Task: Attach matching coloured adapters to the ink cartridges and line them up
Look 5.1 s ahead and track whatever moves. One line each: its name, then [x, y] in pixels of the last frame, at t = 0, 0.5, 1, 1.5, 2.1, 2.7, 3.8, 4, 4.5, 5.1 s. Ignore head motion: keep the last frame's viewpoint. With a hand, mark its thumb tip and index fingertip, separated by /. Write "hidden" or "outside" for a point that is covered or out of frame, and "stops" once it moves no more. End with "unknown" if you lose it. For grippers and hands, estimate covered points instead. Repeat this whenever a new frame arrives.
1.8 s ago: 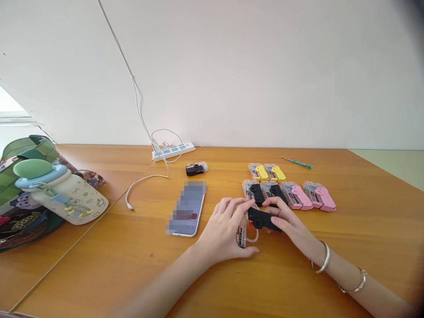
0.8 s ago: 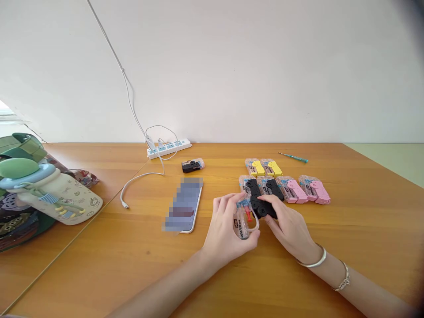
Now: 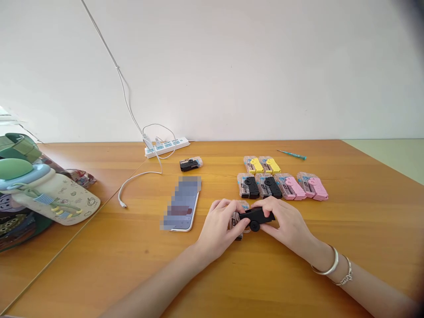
black plastic adapter: [256, 216] [246, 203] [242, 208] [236, 205] [235, 202] [241, 200] [249, 224] [249, 224] [244, 225] [240, 219]
clear cartridge with black base: [238, 222] [233, 232] stops
left hand: [246, 218]/[245, 218] [246, 218]/[249, 226] [243, 217]/[240, 235] [236, 210]/[232, 226] [233, 208]/[236, 222] [240, 210]/[245, 212] [242, 220]/[260, 224] [249, 224]/[257, 225] [244, 219]/[254, 223] [237, 218]/[238, 229]
right hand: [261, 217]/[264, 219] [257, 217]/[252, 210] [253, 216]/[255, 222] [244, 210]/[247, 215] [242, 208]/[246, 214] [268, 205]/[264, 209] [264, 225]/[257, 224] [263, 224]/[257, 224] [259, 220]/[254, 217] [247, 211]/[252, 215]

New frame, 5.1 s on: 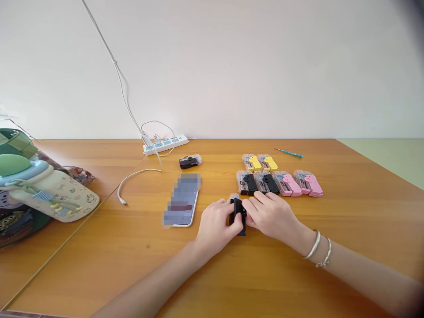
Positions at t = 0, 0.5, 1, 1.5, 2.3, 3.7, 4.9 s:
black plastic adapter: [239, 215] [240, 212] [243, 215] [243, 215] [243, 214] [247, 199] [248, 202]
left hand: [236, 214]/[237, 224] [239, 208]/[247, 216] [246, 212]/[251, 215] [247, 221]/[250, 223] [248, 219]/[251, 219] [241, 204]/[245, 215] [248, 214]/[245, 218]
right hand: [246, 206]/[250, 211] [260, 204]/[251, 203] [255, 214]/[251, 215] [257, 217]/[259, 224] [256, 214]/[256, 219] [261, 207]/[258, 207] [256, 212]/[259, 210]

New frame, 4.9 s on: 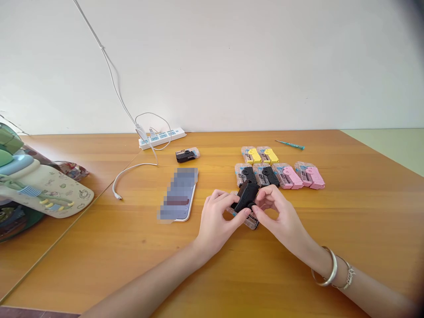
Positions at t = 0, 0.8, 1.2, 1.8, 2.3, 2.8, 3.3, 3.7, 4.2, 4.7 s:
black plastic adapter: [246, 196] [246, 196] [247, 195] [264, 183] [254, 192] [255, 192] [254, 197] [252, 202] [254, 203] [249, 194]
clear cartridge with black base: [249, 220] [249, 220] [249, 220] [242, 211] [246, 216] [229, 195] [231, 197] [233, 203] [233, 207] [237, 198]
left hand: [246, 208]/[243, 212] [243, 208]/[239, 212] [243, 206]/[240, 209] [240, 203]/[233, 196] [243, 209]/[239, 198] [227, 188]/[226, 177] [229, 190]/[233, 179] [231, 195]/[235, 186] stops
right hand: [254, 206]/[257, 204] [251, 205]/[253, 210] [251, 205]/[254, 209] [268, 182]/[269, 183] [254, 197]/[256, 191] [257, 194]/[253, 191] [256, 199]/[250, 193] [253, 202]/[248, 199] [256, 200]/[250, 196] [254, 202]/[246, 187]

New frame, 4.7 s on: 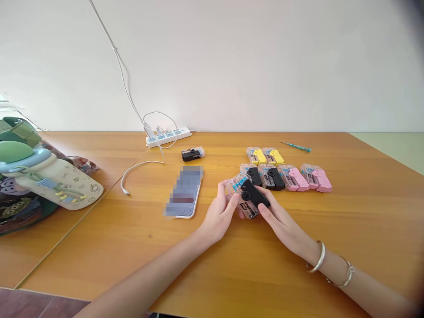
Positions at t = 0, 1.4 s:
black plastic adapter: [254, 194] [241, 205]
clear cartridge with black base: [242, 197] [233, 207]
left hand: [239, 193]/[239, 187] [245, 215]/[244, 192]
right hand: [259, 202]/[251, 187] [245, 217]/[240, 198]

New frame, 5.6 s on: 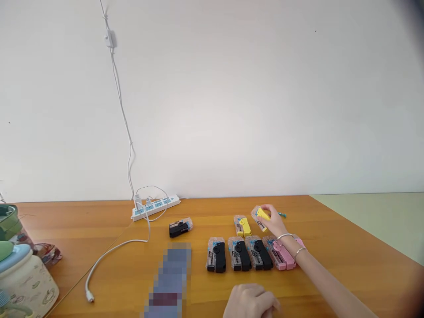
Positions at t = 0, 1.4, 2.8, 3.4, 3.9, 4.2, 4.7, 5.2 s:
yellow plastic adapter: hidden [267, 280] [270, 273] [264, 286] [259, 289] [247, 271] [247, 279] [246, 279]
clear cartridge with yellow base: hidden [252, 299] [259, 305] outside stops
small yellow round cap: hidden [264, 288] [268, 277] [260, 293] [259, 303] [254, 284] [255, 290] [252, 292]
left hand: [272, 302]/[277, 314] [250, 264]/[254, 269] [244, 267]/[252, 271] [257, 308]/[258, 309] [251, 290]/[252, 302] [248, 282]/[254, 298] [248, 292]/[241, 316] [243, 286]/[243, 310]

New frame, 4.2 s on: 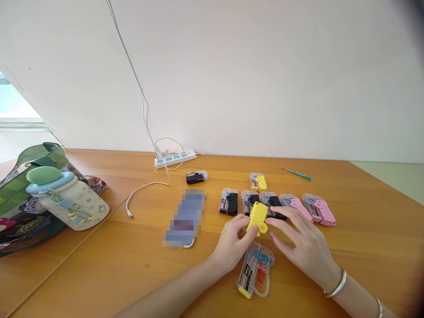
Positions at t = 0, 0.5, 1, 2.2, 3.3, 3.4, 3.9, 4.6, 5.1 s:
yellow plastic adapter: [257, 217] [256, 224] [255, 223] [258, 232] [260, 240] [260, 237] [256, 233] [257, 238] [261, 215]
small yellow round cap: [263, 228] [263, 233] [260, 233] [264, 228] [269, 230] [270, 227] [264, 230] [265, 235] [263, 237]
left hand: [258, 225]/[261, 238] [256, 233]/[246, 247] [252, 227]/[249, 244] [257, 229]/[261, 235] [260, 238]/[255, 248] [258, 233]/[257, 242] [258, 226]/[259, 235] [262, 235]/[261, 243] [258, 230]/[263, 223]
right hand: [274, 228]/[267, 224] [269, 234]/[268, 239] [271, 228]/[266, 234] [271, 232]/[263, 226] [278, 229]/[272, 234] [277, 227]/[268, 227] [270, 232]/[263, 231] [268, 231]/[270, 244] [270, 226]/[268, 223]

